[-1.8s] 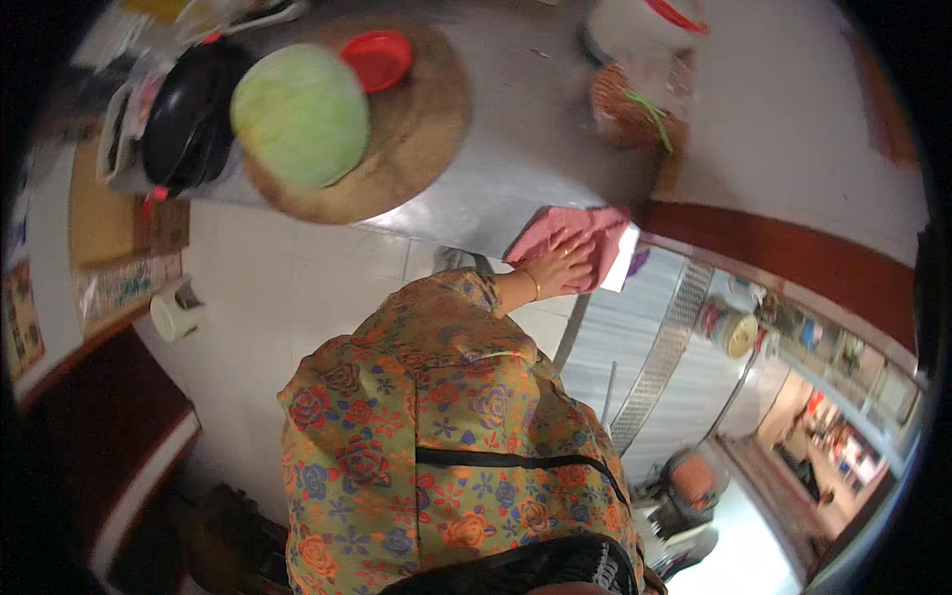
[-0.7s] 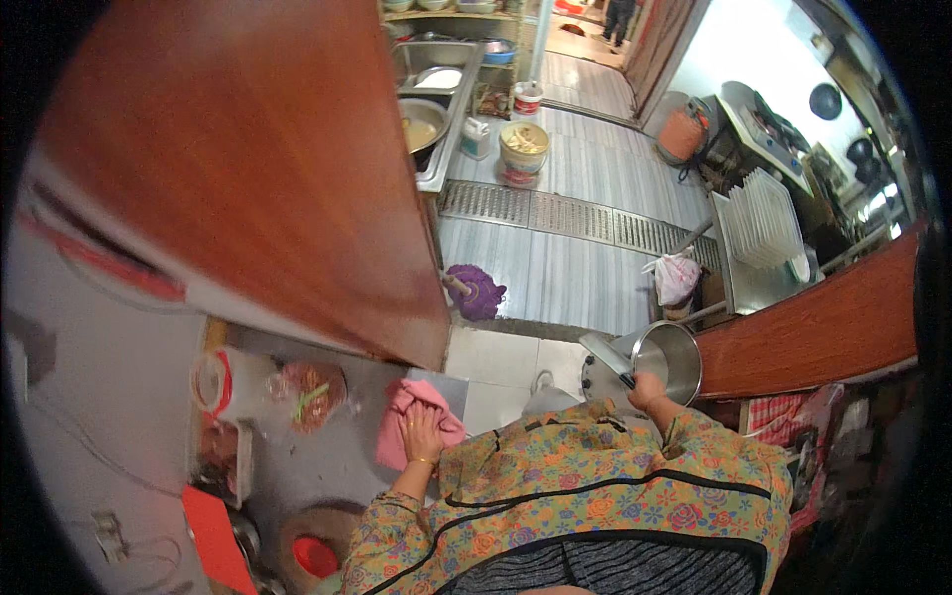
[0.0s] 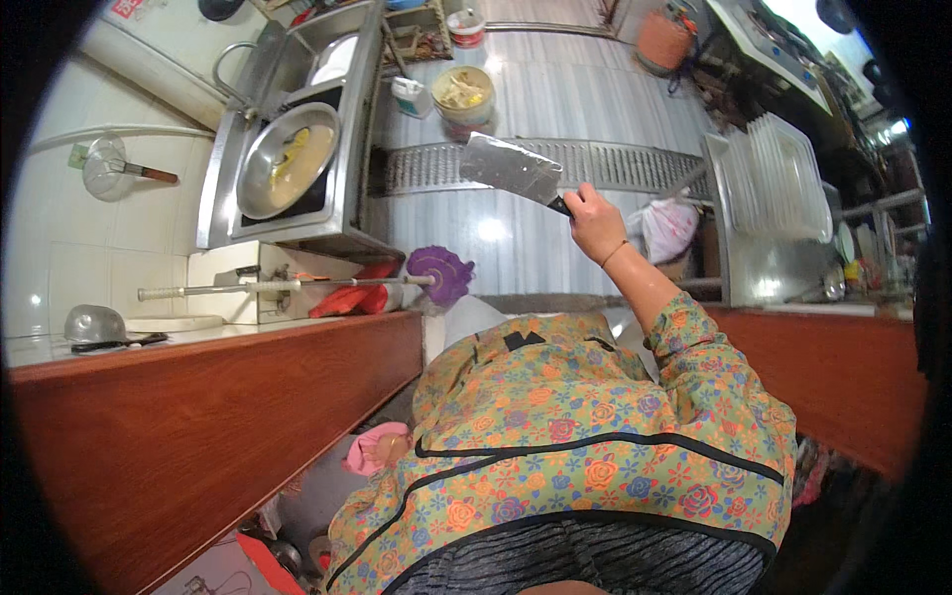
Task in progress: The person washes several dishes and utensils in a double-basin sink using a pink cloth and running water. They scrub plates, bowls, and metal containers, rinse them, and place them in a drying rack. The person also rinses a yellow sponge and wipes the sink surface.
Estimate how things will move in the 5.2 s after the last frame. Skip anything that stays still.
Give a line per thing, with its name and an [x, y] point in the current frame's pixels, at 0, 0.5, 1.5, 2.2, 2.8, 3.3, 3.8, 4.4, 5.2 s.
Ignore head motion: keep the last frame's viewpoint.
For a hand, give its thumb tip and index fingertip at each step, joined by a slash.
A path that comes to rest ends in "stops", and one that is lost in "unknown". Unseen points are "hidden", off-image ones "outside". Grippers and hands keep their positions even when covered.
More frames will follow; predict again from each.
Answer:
pink cloth: [376, 449] [337, 345] [296, 121] [265, 108] [281, 69] [288, 69] [274, 87] [285, 97] [284, 67]
cleaver with black handle: [519, 174] [510, 101] [399, 13] [281, 38] [275, 41] [280, 42] [273, 48] [275, 52] [280, 40]
left hand: [383, 436]/[376, 430] [402, 344]/[401, 350] [282, 105]/[274, 108] [253, 103]/[245, 108] [284, 61]/[283, 61] [292, 53]/[291, 56] [268, 79]/[272, 80] [282, 69]/[280, 71] [284, 55]/[286, 54]
right hand: [577, 213]/[573, 209] [547, 136]/[553, 128] [435, 23]/[441, 25] [317, 33]/[316, 30] [301, 39]/[302, 35] [306, 41]/[305, 38] [306, 37]/[305, 34] [305, 43]/[302, 41] [300, 35]/[300, 40]

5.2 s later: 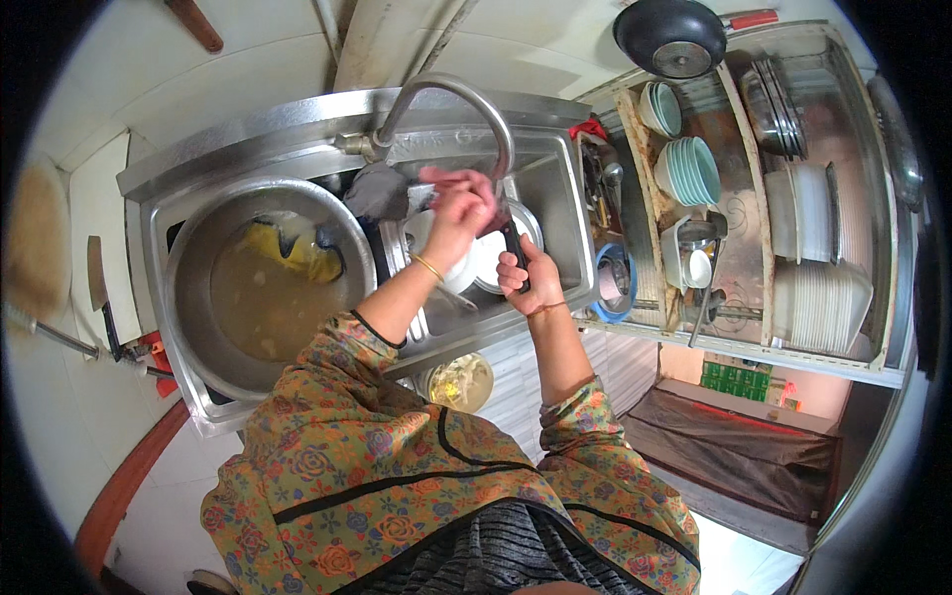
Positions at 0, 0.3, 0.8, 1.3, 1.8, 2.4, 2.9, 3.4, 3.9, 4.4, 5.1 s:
pink cloth: [464, 193] [474, 191] [480, 210] [494, 218] [472, 226] [388, 250] stops
cleaver with black handle: [506, 225] [508, 238] [523, 250] [537, 269] [532, 281] [508, 278] [419, 267] [103, 294] [104, 284] stops
left hand: [481, 208]/[483, 208] [511, 204]/[512, 179] [493, 182]/[491, 173] [515, 176]/[515, 188] [478, 224]/[484, 216] [378, 269]/[377, 254] [445, 288]/[449, 292] [132, 315]/[126, 327] [154, 268]/[138, 251] [291, 249]/[294, 229] [450, 178]/[455, 185]
right hand: [523, 233]/[510, 242] [521, 241]/[516, 268] [548, 292]/[534, 285] [557, 309]/[549, 312] [549, 315]/[540, 317] [526, 320]/[520, 311] [465, 319]/[462, 312] [522, 377]/[524, 378] [513, 405]/[512, 406] [514, 434]/[512, 436] [487, 294]/[487, 286]

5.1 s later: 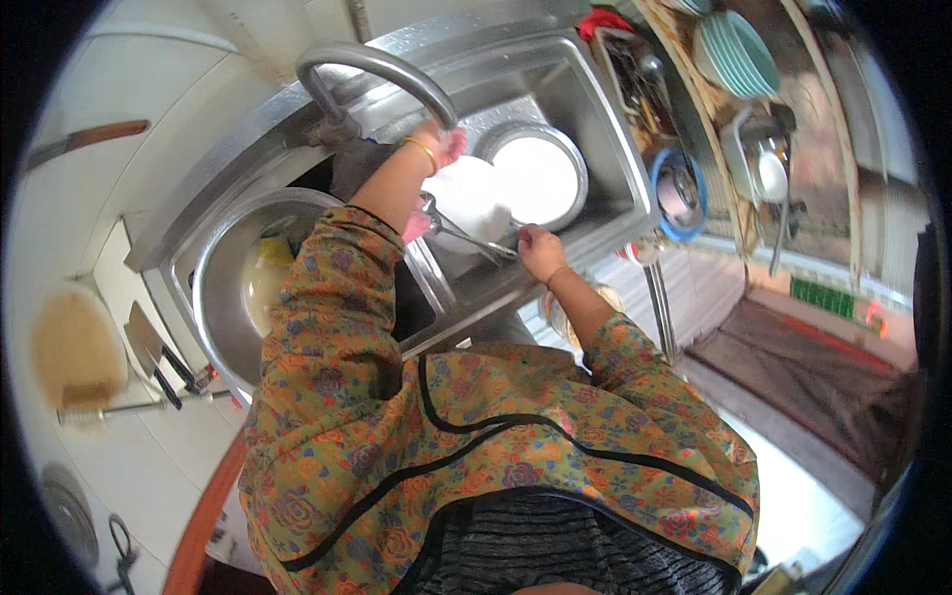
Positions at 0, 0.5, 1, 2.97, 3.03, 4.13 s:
pink cloth: [416, 225] [382, 233] [389, 232] [456, 138] [459, 148] [477, 144]
white plate: [469, 204] [458, 206] [504, 170] [448, 185] [446, 179] hidden
curved steel faucet: [357, 59] [371, 78] stops
long metal spoons: [466, 237] [452, 220] [485, 226] stops
left hand: [445, 124]/[455, 129] [433, 241]/[425, 215] [407, 220]/[405, 216] [426, 226]/[423, 200] [419, 208]/[418, 188] [436, 98]/[428, 116]
right hand: [524, 240]/[523, 231] [479, 206]/[484, 190] [537, 181]/[543, 165] [450, 156]/[439, 144] [456, 168]/[444, 155] [481, 163]/[479, 130]

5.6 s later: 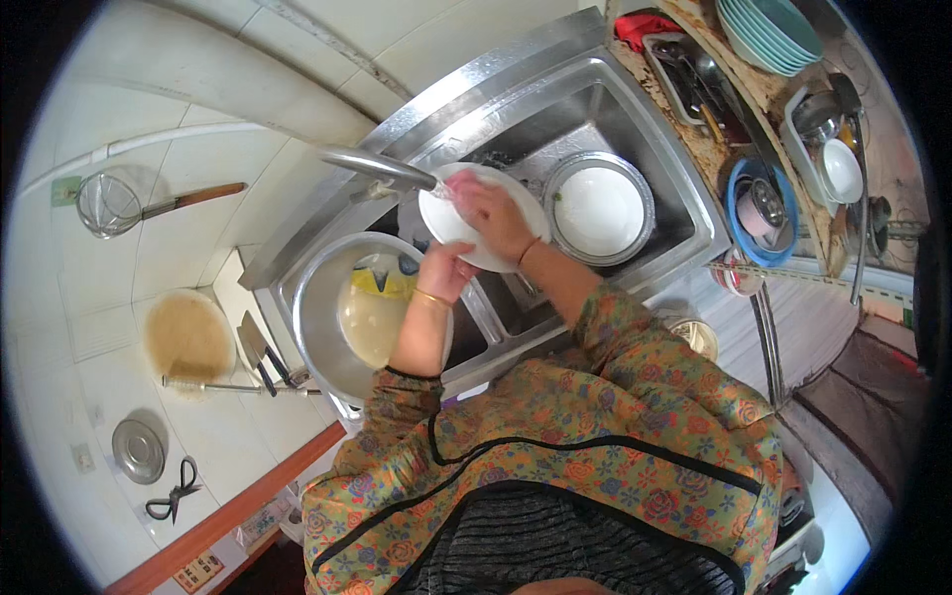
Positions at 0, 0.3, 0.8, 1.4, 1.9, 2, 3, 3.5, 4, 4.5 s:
pink cloth: [466, 192] [557, 235] [633, 243] [613, 217] [602, 218] [605, 216] [653, 236] [590, 222] [438, 208] [459, 215]
white plate: [482, 217] [477, 175] [476, 201] [490, 319] [489, 334] [487, 333] [499, 332] stops
white plate: [598, 211] [598, 211] [598, 211] [559, 212] [548, 216] [544, 220] [515, 208] [501, 201] [499, 224] [489, 203]
stainless steel bowl: [598, 210] [598, 210] [597, 210] [571, 202] [570, 200] [575, 199] [603, 209] [590, 209] stops
left hand: [468, 247]/[473, 231] [468, 194]/[462, 191] [451, 255]/[462, 231] [493, 374]/[505, 350] [492, 377]/[501, 350] [492, 360]/[500, 333] [507, 230]/[504, 226] [484, 224]/[484, 213] [465, 261]/[474, 233] [451, 231]/[467, 207]
right hand: [469, 209]/[460, 204] [559, 224]/[554, 227] [634, 247]/[644, 239] [609, 197]/[617, 195] [593, 193]/[601, 191] [597, 193]/[605, 191] [663, 222]/[671, 216] [594, 213]/[591, 208] [454, 225]/[441, 213] [471, 237]/[460, 224]

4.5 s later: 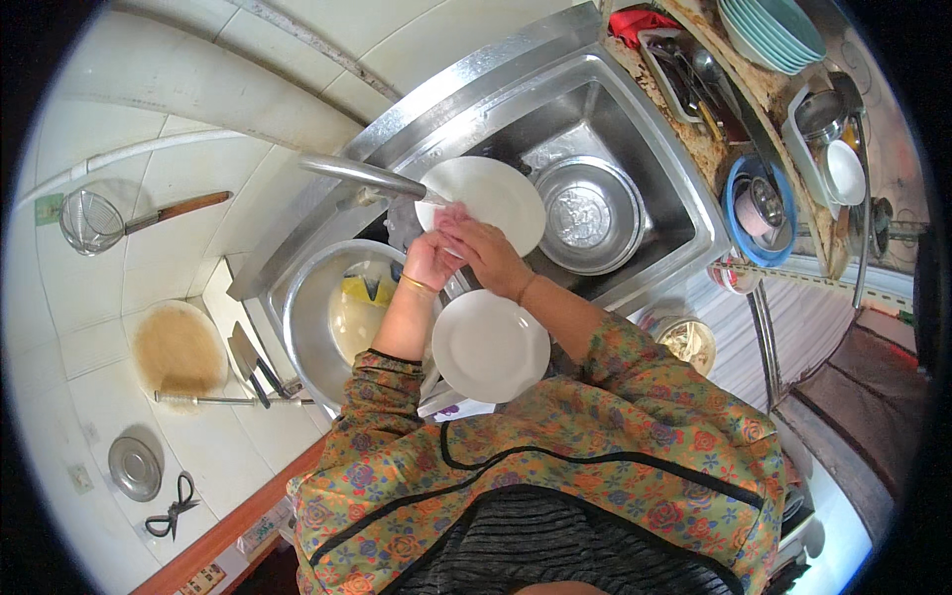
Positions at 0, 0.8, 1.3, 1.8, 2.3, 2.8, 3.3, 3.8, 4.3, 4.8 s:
pink cloth: [451, 222] [477, 182] [436, 203] [460, 228] [548, 176] [464, 183] [524, 192] [461, 204] [612, 242] [619, 247]
white plate: [482, 210] [477, 230] [486, 214] [482, 220] [487, 216] [505, 226] [468, 218] [468, 216] [468, 158] [454, 225]
left hand: [443, 239]/[459, 213] [445, 257]/[457, 237] [434, 224]/[456, 221] [439, 190]/[467, 208] [443, 193]/[451, 202] [475, 252]/[489, 230] [449, 260]/[451, 230] [451, 235]/[460, 217] [451, 196]/[445, 190] [431, 269]/[425, 258]
right hand: [464, 245]/[452, 232] [474, 193]/[471, 184] [440, 226]/[433, 209] [457, 244]/[455, 213] [524, 187]/[530, 159] [463, 191]/[458, 187] [532, 201]/[524, 187] [473, 232]/[456, 219] [611, 229]/[616, 228] [620, 226]/[632, 222]

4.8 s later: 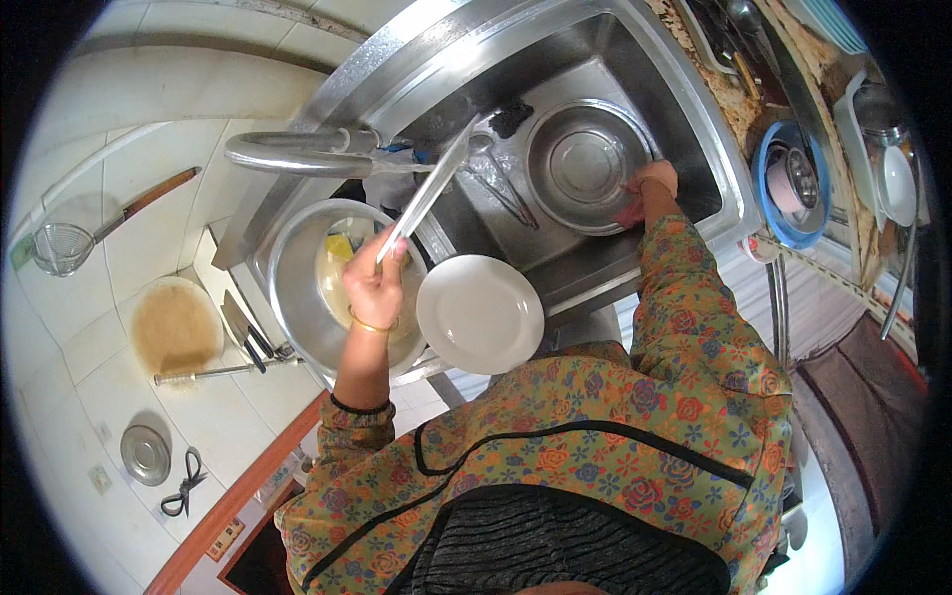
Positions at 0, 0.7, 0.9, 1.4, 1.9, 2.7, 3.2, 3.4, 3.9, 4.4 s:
pink cloth: [632, 202] [626, 212] [634, 212] [639, 177] [632, 145] [589, 221] [626, 217] [519, 196] [451, 181] [467, 156]
white plate: [428, 189] [473, 308] [478, 313] stops
stainless steel bowl: [588, 168] [567, 167] [565, 169] [571, 173] [502, 179] [512, 168] [547, 179] [482, 160] [405, 185] [414, 190]
left hand: [400, 244]/[395, 229] [461, 363]/[477, 349] [466, 366]/[484, 348] [457, 352]/[477, 329] [520, 215]/[515, 196] [486, 179]/[454, 157] [544, 181]/[524, 177] [474, 200]/[481, 194] [432, 238]/[440, 232] [433, 233]/[419, 203]
right hand: [635, 180]/[648, 176] [634, 183]/[643, 181] [636, 185]/[645, 179] [640, 154]/[649, 148] [630, 153]/[630, 144] [519, 237]/[530, 222] [563, 223]/[575, 220] [510, 197]/[519, 183] [459, 183]/[446, 155] [460, 168]/[454, 150]

